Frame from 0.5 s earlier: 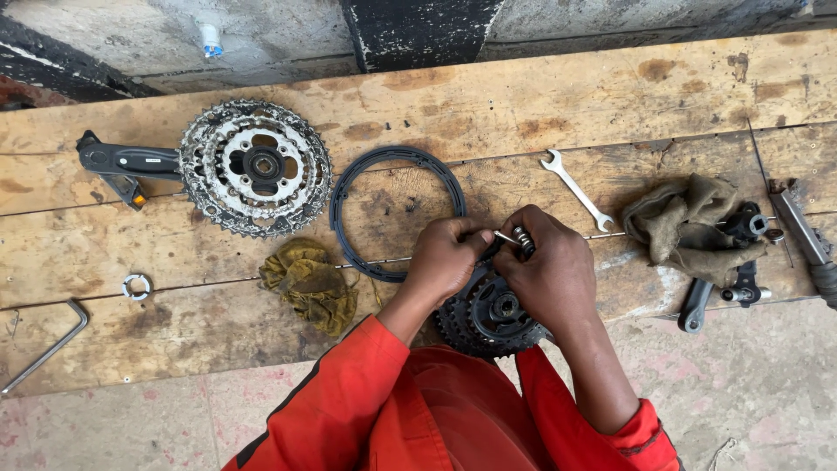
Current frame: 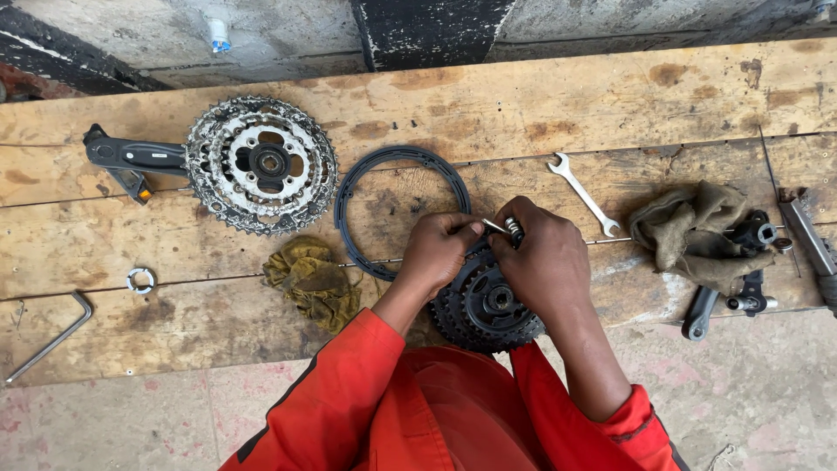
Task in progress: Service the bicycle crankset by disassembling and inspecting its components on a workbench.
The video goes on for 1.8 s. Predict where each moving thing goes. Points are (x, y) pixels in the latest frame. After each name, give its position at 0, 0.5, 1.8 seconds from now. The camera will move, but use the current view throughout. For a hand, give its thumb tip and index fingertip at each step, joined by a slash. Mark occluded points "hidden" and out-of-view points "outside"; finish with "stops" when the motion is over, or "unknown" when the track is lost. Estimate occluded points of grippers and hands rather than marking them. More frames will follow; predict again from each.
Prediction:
small screwdriver with black and silver handle: (509, 230) (546, 206) (568, 231)
black crankset with crank arm: (493, 301) (492, 291) (491, 278)
left hand: (477, 218)/(480, 215) (469, 222)/(475, 218) (451, 209)/(455, 203)
right hand: (498, 240)/(503, 230) (534, 216)/(531, 202) (547, 241)/(550, 224)

